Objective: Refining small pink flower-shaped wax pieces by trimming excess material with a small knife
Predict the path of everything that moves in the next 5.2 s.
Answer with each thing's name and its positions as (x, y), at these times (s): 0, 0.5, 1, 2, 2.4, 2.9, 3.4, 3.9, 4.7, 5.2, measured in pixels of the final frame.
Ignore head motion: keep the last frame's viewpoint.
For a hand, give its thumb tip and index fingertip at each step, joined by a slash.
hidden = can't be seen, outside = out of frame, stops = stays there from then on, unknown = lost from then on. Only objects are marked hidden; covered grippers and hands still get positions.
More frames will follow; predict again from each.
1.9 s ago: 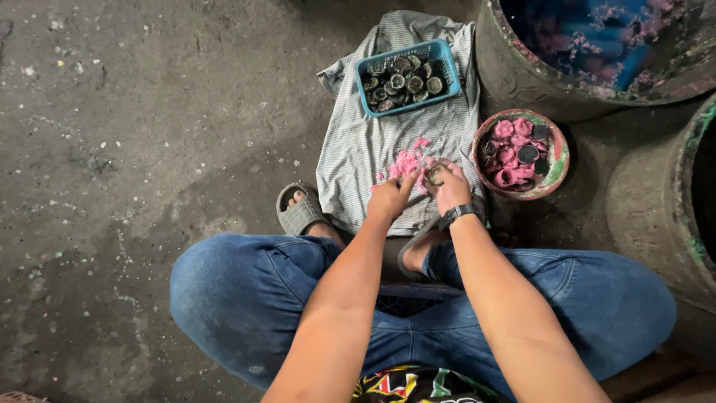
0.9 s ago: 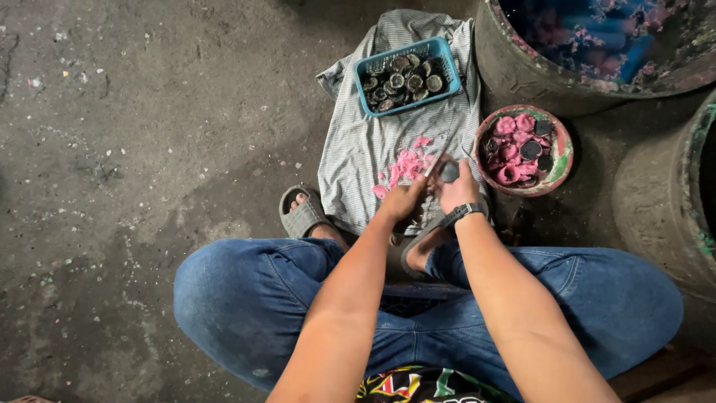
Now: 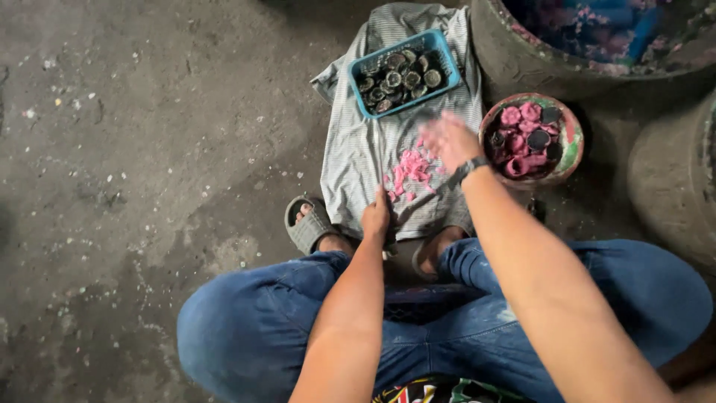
small knife: (380, 175) (386, 176) (388, 176) (416, 172) (417, 188) (421, 189) (428, 184) (447, 193) (443, 189) (442, 185)
round mold cap with pink wax: (517, 167) (517, 167) (512, 160) (441, 179) (428, 188) (439, 183) (447, 176) stops
left hand: (384, 188)/(392, 211) (394, 189)/(400, 215) (387, 192)/(393, 215) (415, 191)/(411, 211) (417, 193)/(412, 214) (418, 197)/(409, 213) (424, 196)/(418, 214) (436, 208)/(420, 218) (434, 204)/(419, 219) (430, 201)/(420, 220)
right hand: (438, 133)/(441, 126) (527, 163)/(525, 162) (504, 161)/(510, 169) (437, 168)/(441, 168) (427, 180)/(429, 175) (429, 178)/(433, 177) (449, 165)/(448, 164) (459, 168)/(457, 175) (463, 163)/(456, 167) (456, 166)/(450, 170)

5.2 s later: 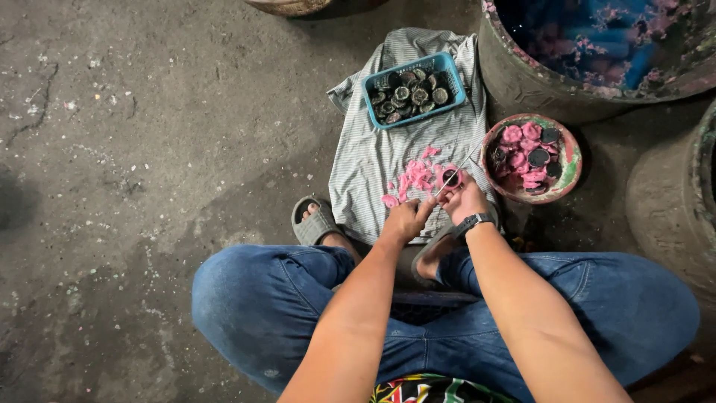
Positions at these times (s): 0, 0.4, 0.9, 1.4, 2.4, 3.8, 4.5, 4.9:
small knife: (444, 185) (444, 184) (436, 188) (453, 169) (434, 186) (439, 186) (435, 181) (438, 180)
left hand: (432, 198)/(421, 218) (433, 197)/(421, 216) (430, 197)/(420, 212) (443, 186)/(438, 209) (431, 193)/(414, 211) (433, 195)/(416, 205) stops
right hand: (459, 170)/(454, 174) (455, 171)/(450, 178) (446, 172)/(443, 180) (463, 150)/(451, 159) (454, 165)/(445, 173) (458, 158)/(455, 153) (453, 169)/(453, 162) (455, 165)/(455, 156)

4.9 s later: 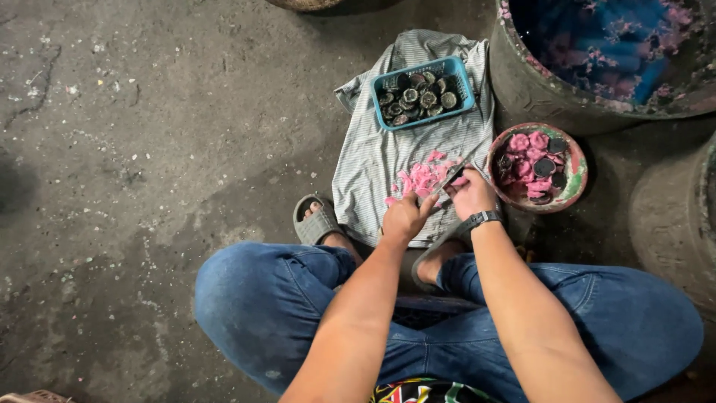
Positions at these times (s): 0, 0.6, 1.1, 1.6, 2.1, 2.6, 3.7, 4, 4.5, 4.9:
small knife: (443, 185) (436, 182) (414, 160) (465, 188) (438, 180) (446, 187) (456, 180) (442, 181) stops
left hand: (436, 195)/(418, 206) (434, 194)/(413, 205) (416, 179)/(411, 203) (450, 199)/(437, 213) (438, 191)/(420, 202) (440, 196)/(424, 205) (446, 195)/(429, 206) (436, 193)/(414, 204) (439, 188)/(423, 202) (432, 185)/(418, 203)
right hand: (460, 171)/(461, 162) (448, 183)/(451, 169) (445, 190)/(451, 171) (479, 173)/(470, 178) (451, 176)/(458, 167) (451, 180)/(460, 175) (452, 176)/(460, 170) (448, 189)/(458, 177) (448, 180)/(454, 169) (454, 173)/(459, 162)

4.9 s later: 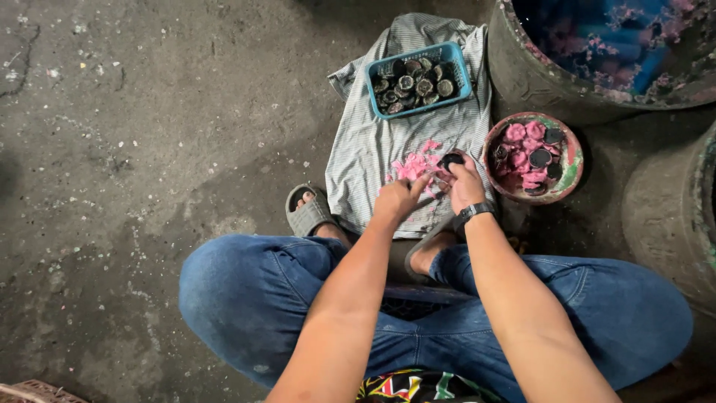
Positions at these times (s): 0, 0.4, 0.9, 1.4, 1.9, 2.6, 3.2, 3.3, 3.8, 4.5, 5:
small knife: (434, 172) (461, 156) (464, 159) (476, 163) (464, 166) (430, 166) (449, 163) (439, 160) (460, 167) (463, 164) (467, 165)
round mold cap with pink wax: (452, 162) (456, 167) (464, 162) (472, 161) (463, 166) (449, 171) (457, 165) (456, 163) (468, 161) stops
left hand: (426, 175)/(412, 193) (443, 173)/(436, 195) (450, 170)/(444, 190) (459, 182)/(443, 191) (451, 185)/(436, 195) (427, 172)/(413, 187) (439, 171)/(421, 185) (433, 168)/(415, 183) (447, 180)/(431, 190) (451, 179)/(432, 185) (456, 181)/(434, 184)
right hand: (449, 163)/(455, 151) (465, 153)/(454, 153) (477, 145)/(452, 145) (504, 135)/(469, 147) (490, 138)/(464, 159) (451, 159)/(453, 154) (462, 152)/(460, 140) (462, 153)/(459, 140) (476, 146)/(471, 145) (489, 135)/(465, 142) (501, 136)/(468, 147)

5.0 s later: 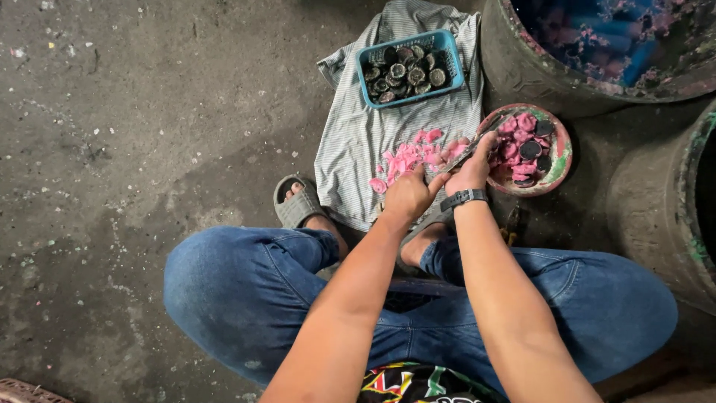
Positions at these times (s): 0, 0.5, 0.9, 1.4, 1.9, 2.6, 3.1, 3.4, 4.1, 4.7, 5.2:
small knife: (460, 158) (455, 164) (441, 146) (441, 159) (455, 165) (444, 157) (422, 153) (416, 152) (382, 160) (374, 161) (376, 167)
round mold cap with pink wax: (459, 151) (454, 158) (444, 150) (447, 163) (453, 162) (449, 161) (446, 162) (444, 168) (430, 175) hidden hidden
left hand: (448, 175)/(426, 177) (441, 179)/(421, 185) (430, 160)/(422, 185) (431, 165)/(421, 190) (444, 179)/(423, 191) (436, 169)/(417, 181) (424, 166)/(406, 177) (419, 173)/(398, 176) (384, 178)/(370, 193) (377, 176)/(368, 193) (379, 183)/(366, 200)
right hand: (494, 129)/(460, 139) (490, 141)/(461, 151) (453, 133)/(445, 135) (474, 136)/(454, 142) (483, 142)/(454, 148) (452, 144)/(451, 143) (447, 156)/(449, 149) (441, 162)/(444, 164) (427, 164)/(431, 166) (435, 150)/(432, 148) (527, 144)/(543, 146)

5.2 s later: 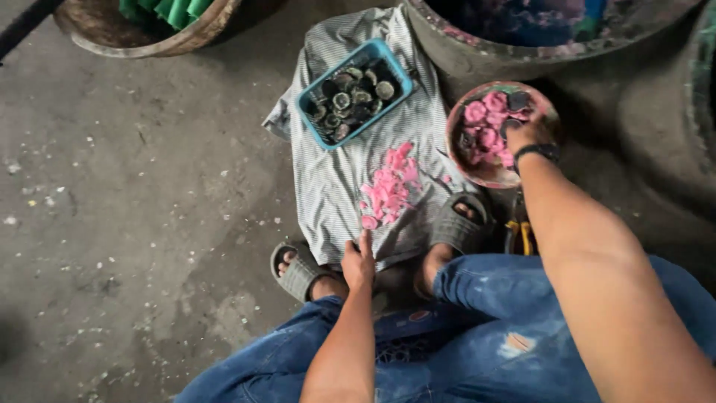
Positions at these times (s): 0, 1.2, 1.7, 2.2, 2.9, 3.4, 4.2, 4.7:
small knife: (358, 213) (380, 198) (381, 185) (433, 164) (443, 157) (441, 161) (425, 172) (414, 188)
round mold cap with pink wax: (511, 129) (507, 119) (451, 169) (421, 169) (429, 174) (428, 181) (426, 179) (425, 187)
left hand: (366, 231)/(362, 247) (381, 228)/(375, 243) (385, 222)/(384, 232) (419, 209)/(411, 212) (432, 198)/(421, 202) (429, 202)/(415, 202) (413, 205)/(397, 211) (409, 208)/(397, 215)
right hand: (509, 125)/(529, 119) (513, 115)/(513, 113) (458, 139)/(447, 150) (454, 132)/(411, 139) (474, 119)/(423, 150) (469, 128)/(424, 160) (451, 137)/(420, 154) (443, 139)/(417, 158)

